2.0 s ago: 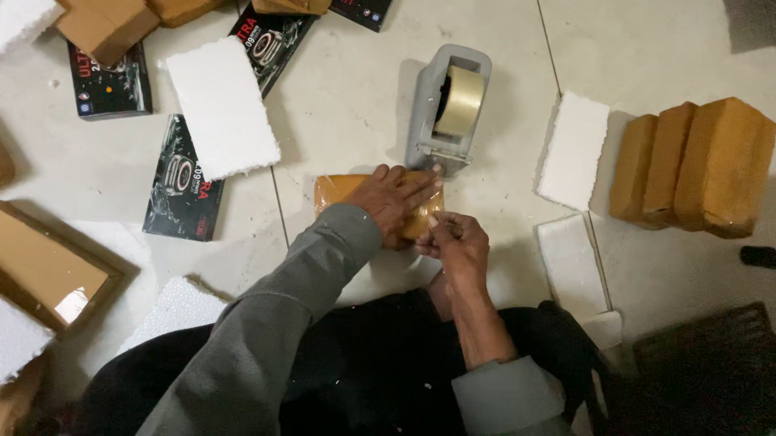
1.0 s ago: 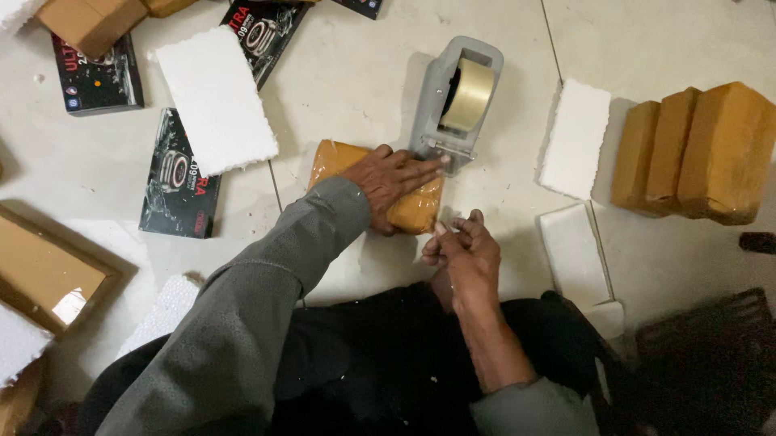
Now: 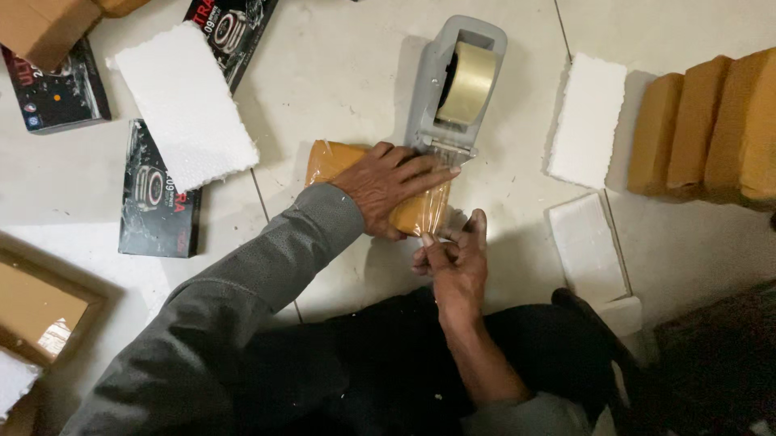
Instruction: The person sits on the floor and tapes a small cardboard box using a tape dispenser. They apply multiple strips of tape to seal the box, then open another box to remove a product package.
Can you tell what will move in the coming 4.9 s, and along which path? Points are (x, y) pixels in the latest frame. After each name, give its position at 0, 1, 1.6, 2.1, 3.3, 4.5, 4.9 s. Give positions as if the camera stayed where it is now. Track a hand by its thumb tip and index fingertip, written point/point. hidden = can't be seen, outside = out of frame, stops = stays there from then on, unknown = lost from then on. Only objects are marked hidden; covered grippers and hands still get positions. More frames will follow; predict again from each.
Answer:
small taped cardboard box: (378, 189) (359, 223) (260, 228) (295, 267) (305, 260) (298, 263) (301, 265)
left hand: (393, 247)/(451, 168) (380, 273)/(420, 194) (309, 262)/(279, 166) (338, 304)/(333, 213) (351, 294)/(326, 216) (354, 299)/(315, 196) (353, 297)/(324, 197)
right hand: (426, 238)/(465, 215) (408, 260)/(458, 221) (379, 262)/(393, 237) (389, 167)/(394, 138) (378, 260)/(397, 218) (364, 235)/(385, 178) (368, 242)/(389, 186)

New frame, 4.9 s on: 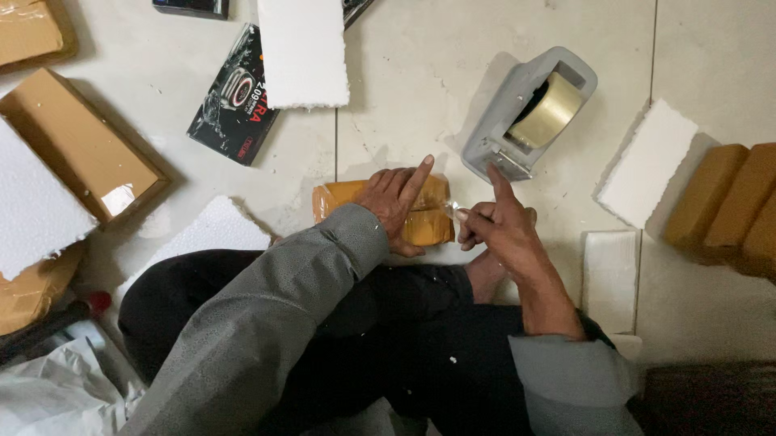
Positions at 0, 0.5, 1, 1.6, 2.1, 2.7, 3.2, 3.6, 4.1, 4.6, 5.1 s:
small taped cardboard box: (382, 213) (383, 211) (384, 211) (386, 210) (389, 209) (391, 208) (389, 207) (388, 203) (387, 202) (384, 204) (381, 197)
left hand: (418, 258)/(427, 158) (418, 257)/(427, 157) (420, 258)/(436, 168) (421, 255)/(437, 167) (421, 256)/(437, 167) (421, 255)/(442, 167) (422, 252)/(441, 165) (420, 247)/(433, 160) (420, 242)/(432, 157) (415, 243)/(430, 157) (440, 180)/(436, 163)
right hand: (461, 213)/(490, 168) (459, 218)/(489, 173) (462, 217)/(493, 173) (456, 222)/(488, 181) (455, 230)/(486, 184) (452, 230)/(482, 195) (448, 237)/(488, 210) (450, 230)/(498, 188) (440, 219)/(462, 183) (429, 211)/(458, 181) (426, 208)/(459, 184)

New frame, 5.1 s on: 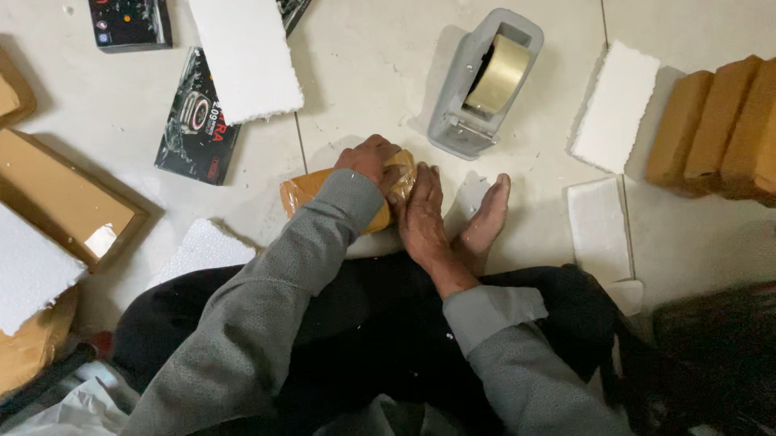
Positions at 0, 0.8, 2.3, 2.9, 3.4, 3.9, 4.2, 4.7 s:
small taped cardboard box: (349, 196) (347, 203) (327, 213) (325, 213) (317, 199) (318, 197) (324, 189) (334, 186)
left hand: (400, 167)/(396, 152) (416, 175)/(410, 163) (356, 251)/(342, 161) (361, 244)/(327, 160) (358, 240)/(322, 159) (358, 236)/(321, 155) (363, 223)/(314, 148) (365, 219)/(347, 139)
right hand: (397, 198)/(424, 167) (397, 198)/(422, 164) (368, 191)/(374, 152) (341, 150)/(350, 118) (355, 168)/(371, 123) (361, 171)/(388, 132) (381, 217)/(416, 185) (368, 151)/(382, 111)

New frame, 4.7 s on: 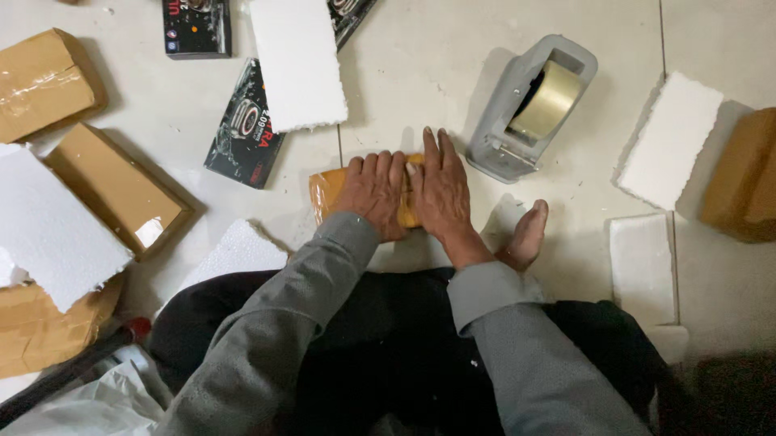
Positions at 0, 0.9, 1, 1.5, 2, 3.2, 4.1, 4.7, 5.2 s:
small taped cardboard box: (376, 196) (392, 167) (387, 149) (387, 133) (398, 200) (417, 185) (417, 207) (412, 204) (412, 197)
left hand: (403, 231)/(393, 153) (315, 154)/(325, 168) (290, 147)/(310, 144) (302, 143)/(329, 109) (359, 184)/(396, 181) (352, 167)/(340, 138) (315, 144)/(354, 162) (336, 145)/(363, 158) (356, 158)/(359, 157)
right hand: (411, 165)/(429, 127) (475, 157)/(456, 157) (499, 157)/(467, 138) (422, 212)/(435, 137) (392, 198)/(416, 109) (476, 189)/(506, 128) (518, 153)/(481, 171) (486, 160)/(473, 168) (489, 156)/(479, 166)

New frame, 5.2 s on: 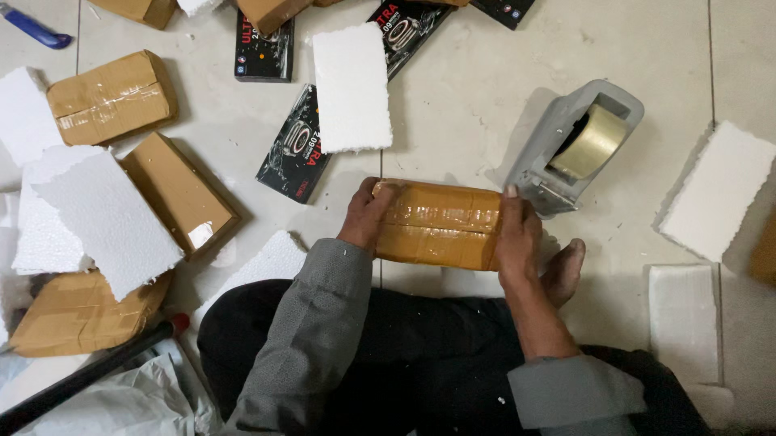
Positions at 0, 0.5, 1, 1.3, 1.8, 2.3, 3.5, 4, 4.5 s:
strip of clear tape: hidden hidden hidden hidden hidden hidden (552, 242) (519, 249) (372, 238)
left hand: (390, 184)/(392, 186) (379, 175)/(397, 169) (376, 182)/(382, 208) (375, 188)/(378, 186) (532, 223)/(534, 211) (554, 256)/(544, 195) (577, 208)/(565, 211) (510, 201)/(510, 190) (333, 229)/(328, 222)
right hand: (512, 192)/(502, 202) (515, 201)/(502, 207) (502, 199)/(497, 214) (567, 216)/(552, 216) (578, 182)/(568, 193) (577, 173)/(578, 187) (551, 272)/(576, 253) (541, 285)/(558, 250) (408, 233)/(408, 203)

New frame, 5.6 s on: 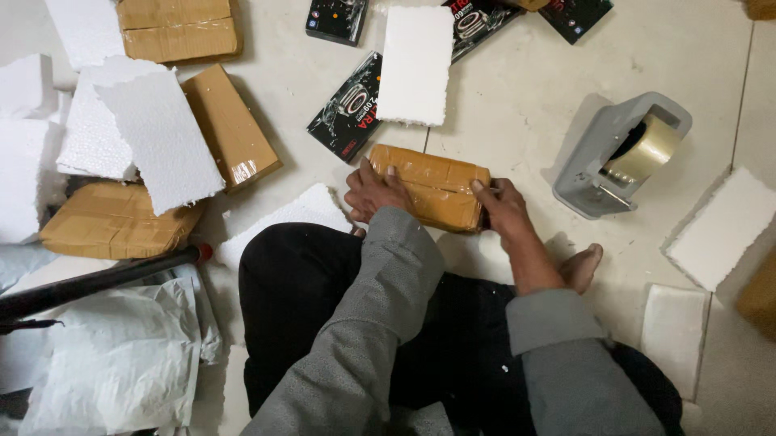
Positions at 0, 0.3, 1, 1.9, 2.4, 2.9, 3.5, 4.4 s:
small taped cardboard box: (427, 189) (450, 194) (479, 203) (484, 202) (486, 196) (485, 199) (486, 202) (490, 212)
strip of clear tape: (430, 185) (450, 189) hidden hidden hidden hidden hidden hidden
left hand: (393, 170)/(367, 162) (410, 177)/(392, 164) (406, 167)/(415, 192) (452, 149)/(438, 162) (450, 145)/(435, 159) (451, 146)/(438, 158) (457, 149)/(440, 163) (469, 144)/(442, 161)
right hand: (474, 179)/(483, 184) (497, 182)/(505, 198) (418, 165)/(435, 132) (504, 160)/(520, 144) (482, 157)/(501, 137) (553, 193)/(549, 202) (511, 168)/(530, 180) (557, 185)/(543, 198)

